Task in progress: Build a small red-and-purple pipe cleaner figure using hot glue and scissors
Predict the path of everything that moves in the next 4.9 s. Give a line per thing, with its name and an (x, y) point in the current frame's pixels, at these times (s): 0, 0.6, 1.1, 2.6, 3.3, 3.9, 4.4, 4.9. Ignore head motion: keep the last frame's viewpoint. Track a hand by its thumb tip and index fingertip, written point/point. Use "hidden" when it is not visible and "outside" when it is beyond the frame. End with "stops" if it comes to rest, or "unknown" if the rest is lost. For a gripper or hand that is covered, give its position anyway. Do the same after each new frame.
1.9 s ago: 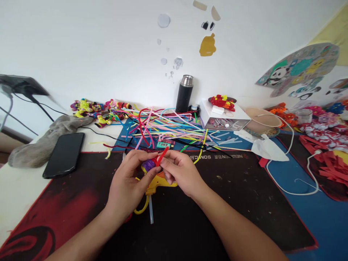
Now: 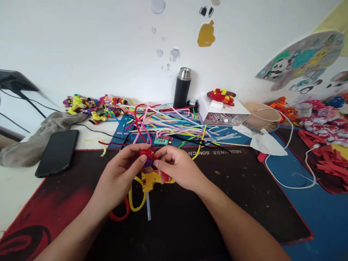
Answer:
red-and-purple pipe cleaner figure: (147, 157) (144, 153) (144, 154) (140, 156) (140, 157) (139, 156) (140, 155) (141, 154)
left hand: (151, 155)/(150, 148) (149, 155)/(148, 145) (146, 153)/(144, 146) (148, 158)/(143, 151) (150, 158)/(144, 152) (147, 159)/(144, 152) (144, 157)/(147, 147) (146, 155)/(148, 146)
right hand: (152, 163)/(154, 160) (154, 160)/(156, 164) (156, 158)/(158, 162) (150, 164)/(154, 168) stops

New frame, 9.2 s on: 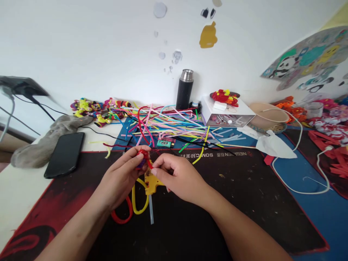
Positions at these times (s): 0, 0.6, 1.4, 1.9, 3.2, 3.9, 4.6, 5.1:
red-and-purple pipe cleaner figure: (144, 158) (144, 156) (147, 161) (146, 162) (151, 168) (151, 161) stops
left hand: (147, 152)/(149, 149) (148, 154)/(150, 150) (148, 164)/(152, 155) (154, 163)/(157, 159) (159, 170)/(157, 154) (156, 164)/(151, 157) (154, 170)/(156, 151) (160, 169)/(159, 155)
right hand: (152, 170)/(154, 174) (153, 166)/(157, 170) (152, 167)/(156, 171) (152, 163)/(153, 170) (152, 161)/(159, 166) (155, 158)/(162, 164) (156, 158)/(161, 163) (157, 156)/(162, 163)

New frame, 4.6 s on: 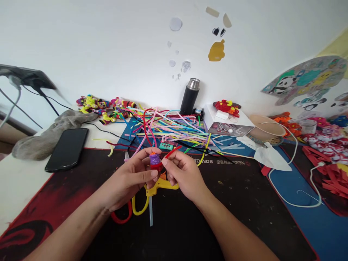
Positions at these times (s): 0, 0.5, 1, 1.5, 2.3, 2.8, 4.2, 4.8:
red-and-purple pipe cleaner figure: (156, 162) (157, 163) (156, 163) (155, 163) (134, 146) hidden (102, 135) (81, 130)
scissors with red and yellow handles: (132, 199) (132, 199) (132, 199) (132, 199) (132, 199) (132, 199) (111, 195) (77, 215)
left hand: (160, 171)/(161, 153) (165, 171)/(163, 158) (160, 170)/(159, 155) (160, 164)/(158, 155) (140, 147)/(136, 137) unknown
right hand: (161, 160)/(164, 165) (162, 159)/(166, 166) (162, 158)/(167, 165) (161, 159)/(166, 166) (154, 170)/(154, 168) (158, 165)/(157, 168) (124, 208)/(130, 193) (102, 225)/(123, 205)

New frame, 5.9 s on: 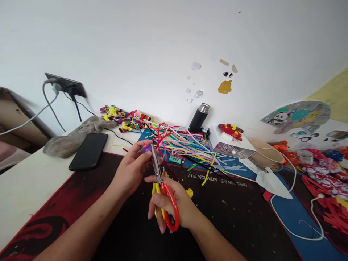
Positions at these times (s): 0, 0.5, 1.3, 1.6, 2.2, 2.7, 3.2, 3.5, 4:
red-and-purple pipe cleaner figure: (148, 149) (144, 146) (142, 145) (138, 143) (141, 145) (142, 146) (151, 150) (154, 153) (156, 156)
scissors with red and yellow handles: (160, 186) (173, 181) (177, 183) (174, 185) (176, 188) (174, 189) (172, 188) stops
left hand: (155, 151)/(151, 143) (150, 146)/(142, 141) (146, 146)/(141, 137) (142, 144)/(138, 135) (143, 144)/(139, 136) (146, 146)/(142, 137) (155, 151)/(150, 143) (159, 155)/(154, 145) (161, 157)/(157, 148)
right hand: (151, 194)/(144, 181) (162, 190)/(158, 168) (168, 189)/(161, 170) (160, 204)/(159, 171) (177, 218)/(159, 169) (157, 193)/(159, 174) (156, 192)/(159, 176) (155, 193)/(158, 178) (154, 190)/(157, 183)

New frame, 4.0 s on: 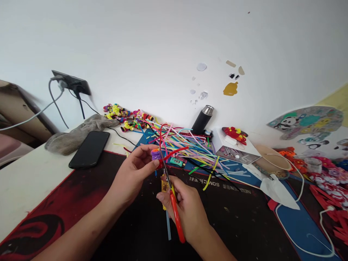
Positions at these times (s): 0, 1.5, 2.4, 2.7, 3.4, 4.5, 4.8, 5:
red-and-purple pipe cleaner figure: (157, 157) (126, 139) (140, 150) (148, 154) (165, 180) (169, 173) (170, 171) (170, 170)
scissors with red and yellow handles: (171, 191) (171, 187) (128, 202) (124, 209) stops
left hand: (162, 159)/(159, 149) (132, 138)/(125, 132) (142, 148)/(142, 138) (149, 153)/(150, 143) (168, 177)/(172, 167) (172, 168)/(167, 171) (175, 181)/(170, 169) (175, 181)/(169, 169)
right hand: (154, 193)/(157, 186) (157, 186)/(157, 181) (125, 206)/(131, 197) (131, 199)/(134, 201) (168, 179)/(162, 165) (170, 174)/(169, 167) stops

